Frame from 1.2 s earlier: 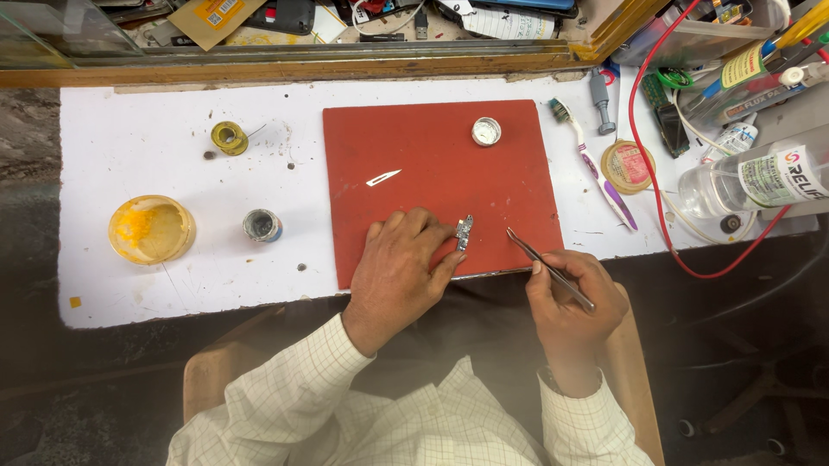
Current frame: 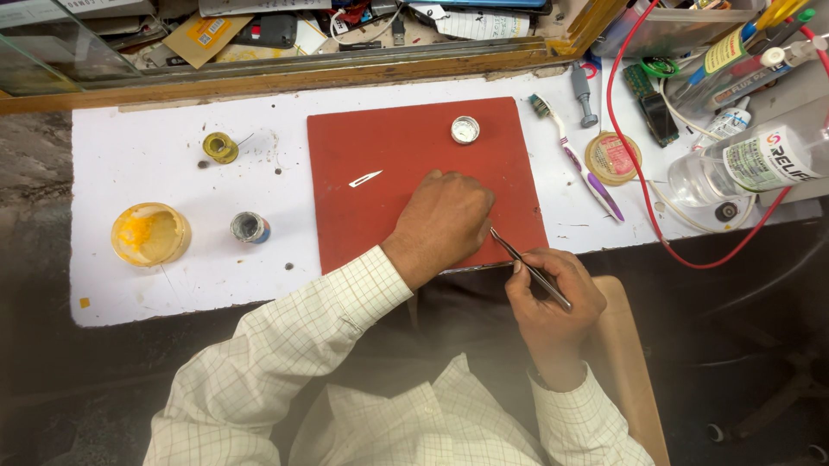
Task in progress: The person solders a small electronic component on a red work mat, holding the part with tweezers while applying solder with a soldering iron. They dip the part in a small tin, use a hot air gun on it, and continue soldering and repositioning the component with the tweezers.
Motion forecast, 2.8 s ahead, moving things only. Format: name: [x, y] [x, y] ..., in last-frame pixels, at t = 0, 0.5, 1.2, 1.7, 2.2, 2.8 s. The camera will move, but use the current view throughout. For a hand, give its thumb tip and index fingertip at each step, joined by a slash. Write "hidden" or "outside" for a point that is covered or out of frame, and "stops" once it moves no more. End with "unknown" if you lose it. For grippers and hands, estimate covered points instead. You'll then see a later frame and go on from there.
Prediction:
metal tweezers: [531, 269] [544, 267] [552, 248] [551, 249] [627, 210] [626, 207]
left hand: [479, 218]/[468, 220] [485, 220]/[469, 218] [421, 234]/[413, 230] [422, 234]/[415, 229] [423, 236]/[416, 227] [432, 242]/[420, 225]
right hand: [522, 266]/[527, 258] [533, 263]/[539, 256] [543, 248]/[545, 236] [543, 247]/[546, 237] [640, 215]/[634, 212] [638, 218]/[631, 213]

